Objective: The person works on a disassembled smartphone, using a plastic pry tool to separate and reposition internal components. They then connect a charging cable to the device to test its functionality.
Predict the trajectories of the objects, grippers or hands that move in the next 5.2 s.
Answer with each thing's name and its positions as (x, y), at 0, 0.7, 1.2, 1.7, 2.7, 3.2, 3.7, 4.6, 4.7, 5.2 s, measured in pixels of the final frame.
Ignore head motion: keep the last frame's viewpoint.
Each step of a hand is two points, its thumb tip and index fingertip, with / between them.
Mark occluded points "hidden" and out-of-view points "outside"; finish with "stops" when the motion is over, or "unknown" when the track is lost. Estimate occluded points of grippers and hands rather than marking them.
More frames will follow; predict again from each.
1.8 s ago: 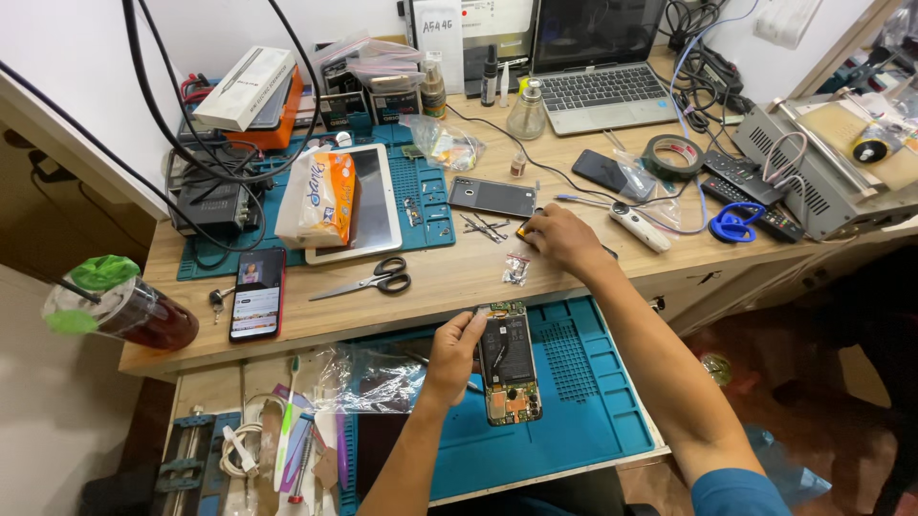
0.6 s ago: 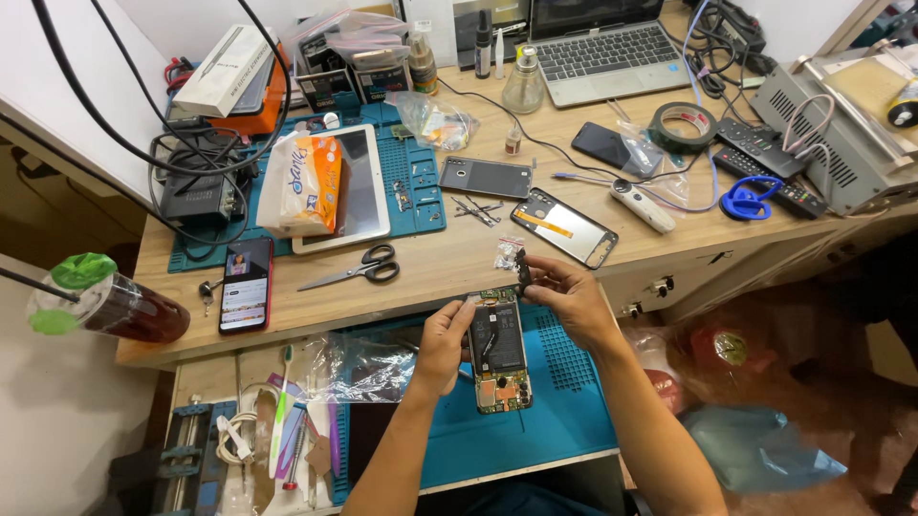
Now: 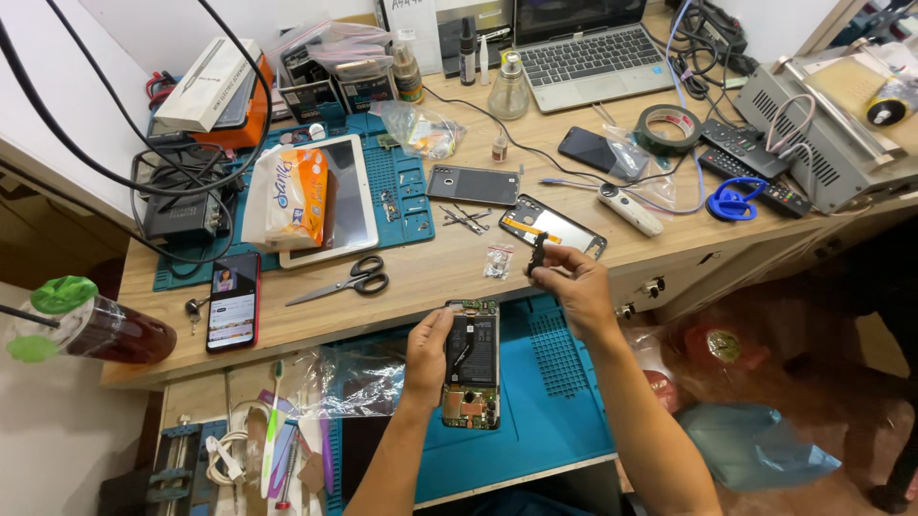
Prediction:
opened smartphone with exposed battery and circuit board: (470, 364) (467, 369) (468, 366) (480, 357) (469, 340) (462, 337) (473, 346) (487, 365) (486, 365) (493, 369)
small flat black plastic phone part: (536, 255) (561, 221) (489, 275) (489, 286) (497, 274) (489, 281) (470, 280) stops
left hand: (449, 308)/(469, 321) (445, 314)/(467, 315) (445, 310)/(464, 320) (454, 311)/(471, 319) (439, 310)/(453, 306) (428, 311)/(440, 305) (446, 314)/(463, 309) (471, 325)/(489, 324) (473, 327)/(491, 325) (478, 332)/(495, 331)
right hand: (534, 270)/(541, 245) (544, 229)/(553, 217) (503, 286)/(499, 260) (503, 299)/(502, 278) (512, 290)/(513, 272) (499, 296)/(503, 282) (500, 294)/(493, 285) (484, 312)/(484, 312) (484, 312)/(484, 313) (491, 312)/(493, 318)

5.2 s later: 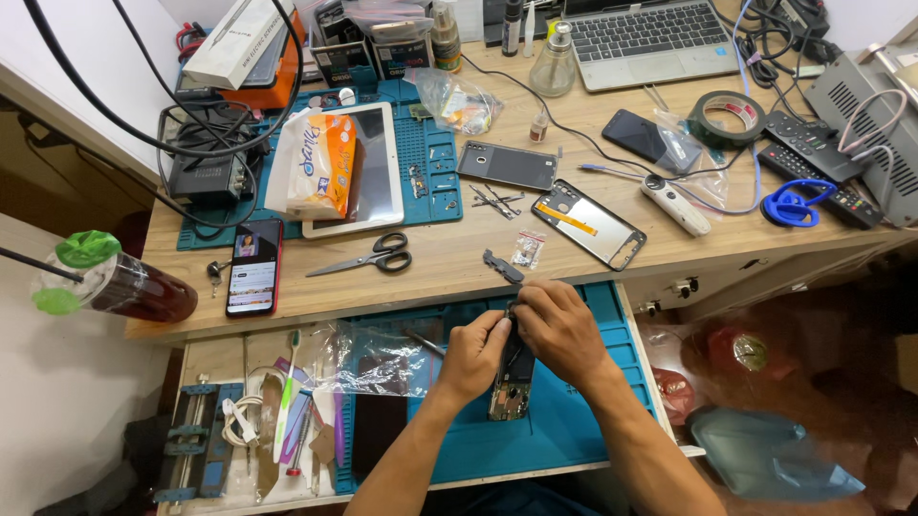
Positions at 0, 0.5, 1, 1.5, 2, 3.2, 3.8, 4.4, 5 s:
opened smartphone with exposed battery and circuit board: (514, 364) (511, 362) (506, 353) (507, 358) (510, 363) (505, 356) (504, 351) (478, 339) (455, 328)
left hand: (501, 323)/(518, 324) (499, 323)/(519, 322) (484, 309)/(506, 309) (492, 313)/(512, 311) (502, 325)/(519, 325) (493, 310)/(507, 319) (487, 310)/(501, 319) (460, 297)/(476, 308) (425, 288)/(440, 300)
right hand: (517, 305)/(519, 312) (524, 314)/(522, 322) (508, 315)/(499, 308) (509, 316)/(506, 306) (515, 326)/(522, 322) (500, 330)/(500, 325) (528, 311)/(522, 306) (535, 287)/(539, 278) (506, 285)/(511, 274)

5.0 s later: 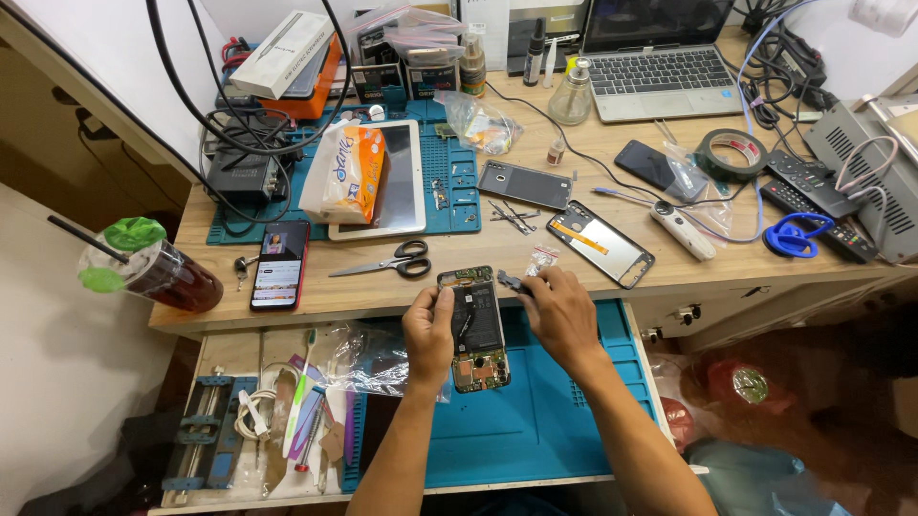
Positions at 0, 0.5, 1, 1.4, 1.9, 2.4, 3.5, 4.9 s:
opened smartphone with exposed battery and circuit board: (475, 330) (480, 332) (484, 334) (490, 336) (494, 340) (496, 343) (516, 358) (522, 361)
small flat black plastic phone part: (514, 282) (520, 286) (531, 283) (545, 294) (539, 308) (534, 297) (520, 307) (519, 307)
left hand: (449, 290)/(462, 303) (456, 289)/(469, 301) (460, 293)/(473, 303) (468, 296)/(481, 306) (470, 299)/(483, 309) (474, 300)/(486, 312) (505, 317)/(514, 325) (520, 320)/(524, 322)
right hand: (521, 295)/(527, 285) (525, 297)/(531, 278) (541, 293)/(537, 282) (553, 299)/(544, 285) (553, 302)/(533, 289) (543, 315)/(537, 278) (533, 309)/(526, 299) (535, 308)/(528, 301)

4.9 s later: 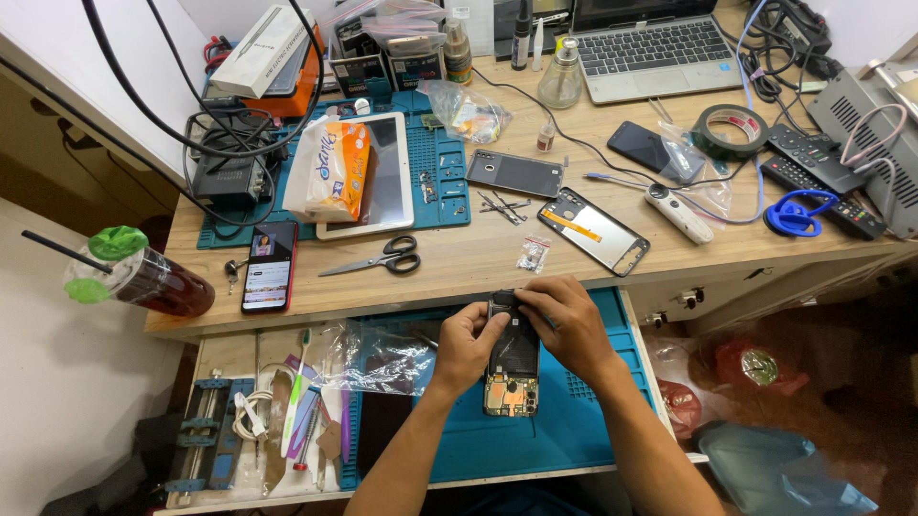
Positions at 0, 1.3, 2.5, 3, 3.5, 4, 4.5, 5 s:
small flat black plastic phone part: (506, 300) (512, 303) (504, 314) (507, 315) (508, 316) (508, 316) (510, 310) (552, 272)
left hand: (509, 313)/(514, 315) (511, 318)/(516, 316) (513, 322)/(517, 318) (511, 330)/(517, 322) (515, 330)/(521, 324) (514, 331)/(522, 322) (514, 325)/(523, 319) (503, 321)/(509, 307)
right hand: (524, 300)/(516, 293) (534, 304)/(524, 298) (518, 333)/(518, 336) (518, 336)/(517, 339) (519, 336)/(521, 340) (520, 333)/(520, 338) (521, 327)/(520, 330) (567, 281)/(551, 287)

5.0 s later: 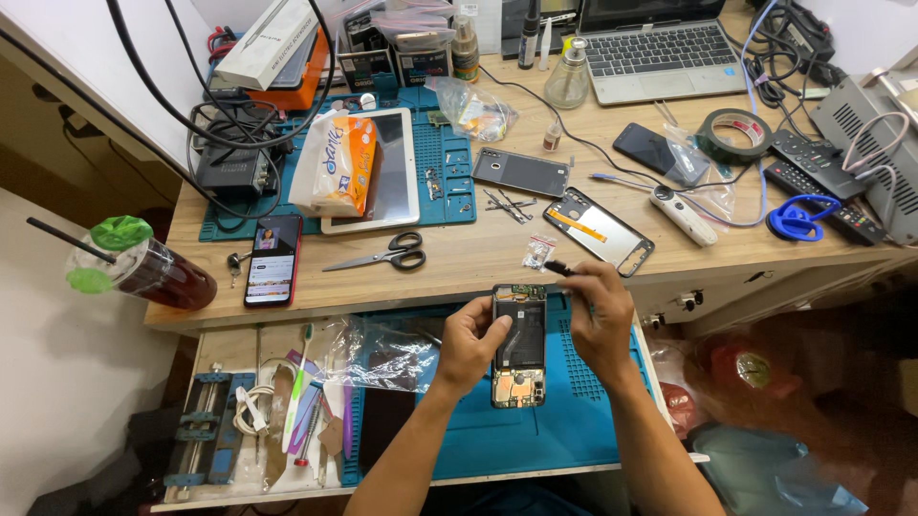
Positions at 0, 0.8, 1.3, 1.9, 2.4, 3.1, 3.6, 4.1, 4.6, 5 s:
small flat black plastic phone part: (561, 269) (547, 271) (542, 274) (498, 262) (507, 256) stops
left hand: (510, 318)/(516, 304) (500, 315)/(510, 307) (493, 312)/(502, 304) (488, 309)/(497, 302) (496, 311)/(489, 294) (493, 306)/(491, 298) (494, 307)/(493, 301) (510, 317)/(508, 312) stops
right hand: (576, 279)/(560, 284) (560, 286)/(559, 275) (551, 286)/(561, 272) (540, 273)/(523, 266) (531, 311)/(529, 271) (524, 315)/(523, 276) (525, 312)/(523, 274) (535, 299)/(520, 287) (537, 300)/(532, 300) (538, 311)/(534, 276)

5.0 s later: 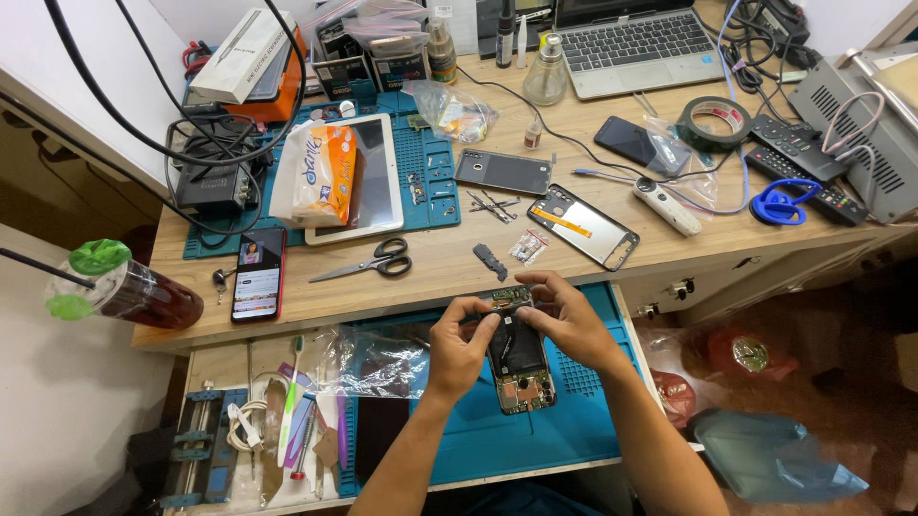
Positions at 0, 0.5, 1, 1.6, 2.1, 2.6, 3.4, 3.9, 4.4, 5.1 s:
opened smartphone with exposed battery and circuit board: (518, 350) (516, 352) (515, 351) (507, 343) (507, 325) (506, 323) (504, 318) (496, 313) (495, 312) (486, 302)
left hand: (497, 317)/(493, 311) (496, 318)/(492, 313) (496, 317)/(494, 305) (487, 310)/(474, 276) (480, 305)/(485, 290) (488, 309)/(489, 295) (485, 307)/(486, 294) (475, 302)/(474, 288) (474, 301)/(474, 287) (464, 297)/(460, 283)
right hand: (523, 311)/(517, 276) (521, 303)/(511, 298) (524, 297)/(511, 294) (506, 315)/(500, 267) (517, 309)/(517, 267) (517, 304)/(521, 267) (512, 297)/(507, 269) (524, 291)/(505, 272) (514, 298)/(503, 272) (516, 293)/(495, 275)

